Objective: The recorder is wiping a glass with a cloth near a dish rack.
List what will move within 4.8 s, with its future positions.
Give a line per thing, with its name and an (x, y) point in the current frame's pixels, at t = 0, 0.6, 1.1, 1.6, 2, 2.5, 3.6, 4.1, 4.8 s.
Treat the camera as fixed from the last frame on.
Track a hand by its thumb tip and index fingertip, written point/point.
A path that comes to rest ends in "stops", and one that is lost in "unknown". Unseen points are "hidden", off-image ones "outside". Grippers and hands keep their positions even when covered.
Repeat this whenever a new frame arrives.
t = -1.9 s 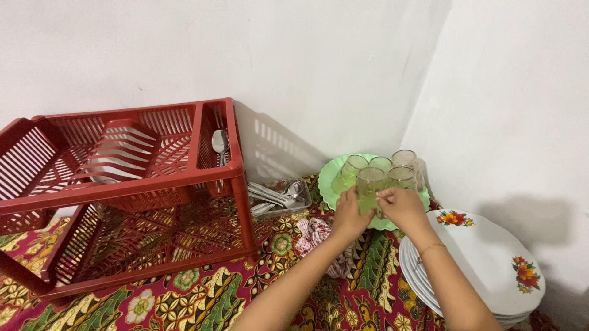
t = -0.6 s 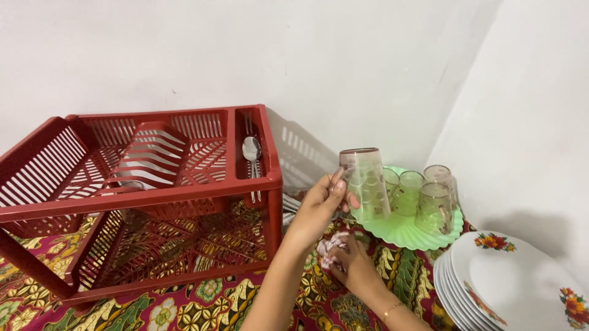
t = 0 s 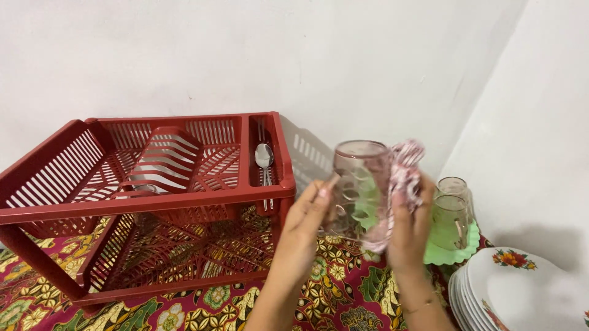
clear dimpled glass mug: (360, 189) (394, 210) (380, 207) (360, 185) (396, 222) (378, 200) (388, 220) (385, 204) (359, 183)
red and white checked cloth: (400, 188) (437, 191) (408, 203) (382, 203) (427, 198) (390, 206) (422, 201) (386, 213) (388, 206)
left hand: (327, 191)/(341, 205) (362, 204)/(368, 223) (352, 206)/(355, 228) (341, 195)/(362, 207) (358, 210)/(355, 236) (357, 204)/(370, 218) (351, 204)/(362, 230) (358, 204)/(372, 219) (333, 194)/(345, 216)
right hand: (398, 190)/(402, 168) (440, 203)/(435, 178) (380, 207)/(400, 191) (353, 216)/(371, 201) (426, 213)/(424, 182) (362, 210)/(382, 205) (415, 217)/(409, 198) (361, 217)/(372, 212) (365, 222)/(383, 204)

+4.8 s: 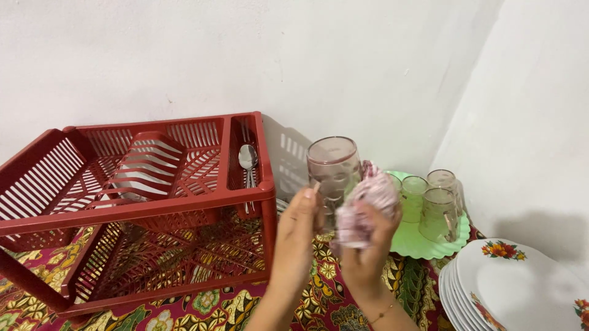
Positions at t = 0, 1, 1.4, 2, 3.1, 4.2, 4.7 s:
clear dimpled glass mug: (335, 183) (357, 198) (351, 201) (364, 216) (357, 208) (335, 189) (368, 225)
red and white checked cloth: (367, 205) (375, 207) (394, 195) (399, 198) (399, 194) (357, 214) (411, 194)
left hand: (309, 195)/(322, 218) (335, 207)/(355, 217) (314, 197)/(320, 229) (342, 217)/(344, 243) (321, 204)/(333, 225) (306, 194)/(316, 221) (340, 211)/(347, 238)
right hand: (346, 222)/(362, 203) (349, 207)/(379, 189) (391, 210)/(403, 178) (393, 212)/(415, 176) (401, 209)/(391, 185) (330, 226)/(369, 194) (403, 211)/(394, 189)

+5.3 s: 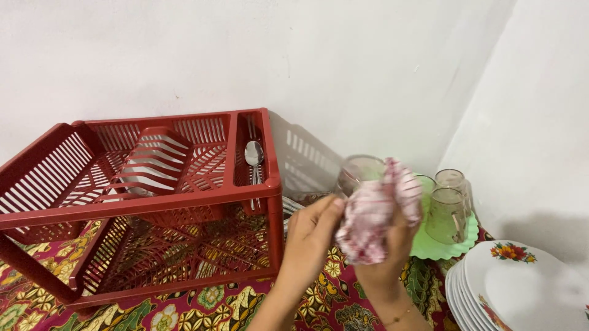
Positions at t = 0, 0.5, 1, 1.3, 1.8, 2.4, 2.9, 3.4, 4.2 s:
clear dimpled glass mug: (360, 200) (342, 186) (373, 225) (345, 191) (372, 222) (346, 184) (378, 228) (348, 186) (341, 188)
red and white checked cloth: (376, 212) (396, 201) (428, 202) (390, 200) (413, 216) (373, 213) (421, 196) (357, 212) (401, 200)
left hand: (337, 204)/(347, 228) (308, 188)/(321, 214) (352, 221)/(363, 236) (307, 188)/(323, 213) (354, 220)/(353, 243) (318, 192)/(332, 215) (339, 214)/(333, 241) (329, 193)/(355, 198) (305, 189)/(318, 216)
right hand: (354, 208)/(379, 186) (381, 218)/(371, 215) (361, 219)/(388, 195) (370, 221)/(383, 199) (362, 218)/(386, 199) (351, 208)/(381, 181) (396, 213)/(402, 196) (334, 216)/(355, 193) (393, 220)/(374, 211)

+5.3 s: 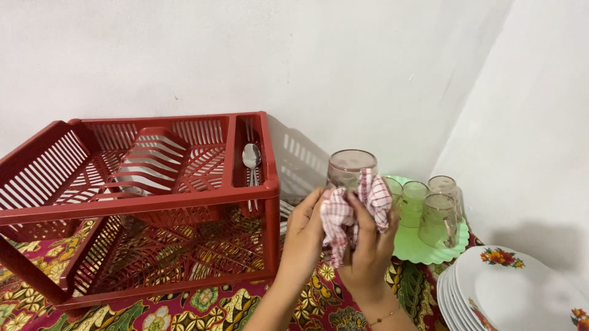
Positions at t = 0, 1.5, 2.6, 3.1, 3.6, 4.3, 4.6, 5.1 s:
clear dimpled glass mug: (351, 196) (354, 201) (344, 195) (366, 215) (346, 195) (378, 221) (358, 204) (359, 202)
red and white checked cloth: (352, 211) (394, 204) (382, 208) (401, 208) (385, 205) (426, 204) (393, 212) (372, 203)
left hand: (330, 200)/(347, 196) (329, 199)/(341, 208) (318, 196)/(336, 195) (352, 214)/(353, 237) (301, 190)/(317, 214) (360, 222)/(357, 246) (329, 201)/(336, 224) (340, 206)/(357, 209)
right hand: (328, 222)/(351, 194) (397, 203)/(379, 200) (391, 206)/(378, 181) (388, 216)/(386, 200) (387, 207)/(379, 181) (402, 203)/(410, 193) (413, 212)/(394, 198) (351, 213)/(359, 204)

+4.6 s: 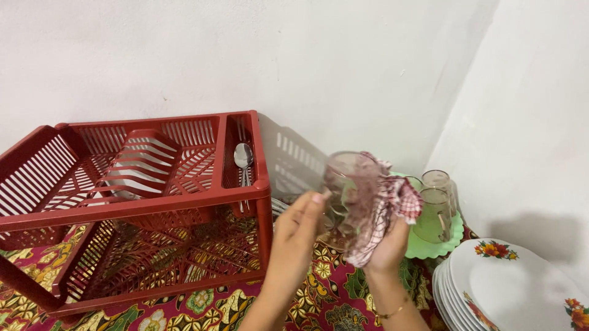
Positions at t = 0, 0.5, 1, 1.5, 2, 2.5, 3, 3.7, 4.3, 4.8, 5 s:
clear dimpled glass mug: (348, 201) (349, 199) (336, 192) (357, 212) (331, 191) (359, 216) (330, 185) (344, 196) (359, 222) (326, 189) (335, 190)
red and white checked cloth: (385, 208) (362, 200) (377, 201) (395, 200) (376, 198) (397, 199) (339, 203) (389, 198) (391, 201) (375, 202) (331, 210)
left hand: (318, 200)/(326, 222) (330, 204)/(347, 207) (300, 191)/(317, 212) (342, 212)/(349, 231) (293, 188)/(304, 215) (339, 213)/(340, 237) (308, 190)/(331, 186) (306, 192)/(312, 220) (344, 222)/(349, 240) (289, 184)/(299, 212) (312, 194)/(333, 195)
right hand: (405, 208)/(386, 194) (342, 210)/(349, 201) (382, 201)/(369, 189) (382, 207)/(431, 188) (379, 206)/(382, 179) (394, 208)/(414, 182) (325, 213)/(340, 197) (380, 212)/(391, 183) (388, 212)/(401, 190) (369, 214)/(384, 183) (316, 220)/(328, 204)

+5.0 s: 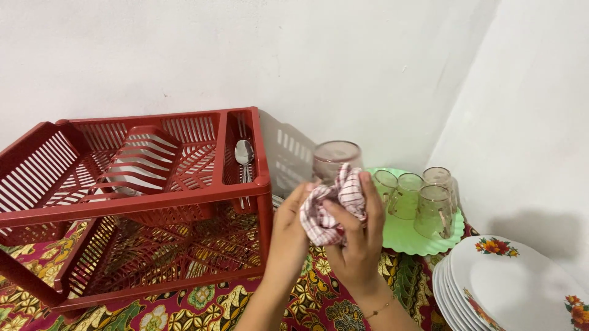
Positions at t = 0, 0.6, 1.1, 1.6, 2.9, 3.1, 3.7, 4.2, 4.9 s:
clear dimpled glass mug: (336, 188) (343, 194) (359, 207) (335, 187) (358, 201) (366, 218) (349, 190) (356, 204) (363, 219)
red and white checked cloth: (332, 207) (385, 197) (388, 201) (380, 203) (372, 207) (425, 193) (352, 206) (397, 190) (416, 195)
left hand: (313, 191)/(334, 192) (311, 193)/(330, 203) (344, 212)/(349, 228) (297, 188)/(319, 200) (337, 206)/(348, 222) (340, 210)/(343, 233) (327, 201)/(345, 208) (317, 197)/(325, 220) (341, 214)/(346, 235)
right hand: (317, 217)/(329, 201) (392, 207)/(380, 183) (364, 211)/(394, 190) (372, 218)/(367, 210) (350, 206)/(372, 195) (393, 223)/(422, 200) (331, 210)/(351, 197) (400, 221)/(409, 197) (415, 215)/(409, 210)

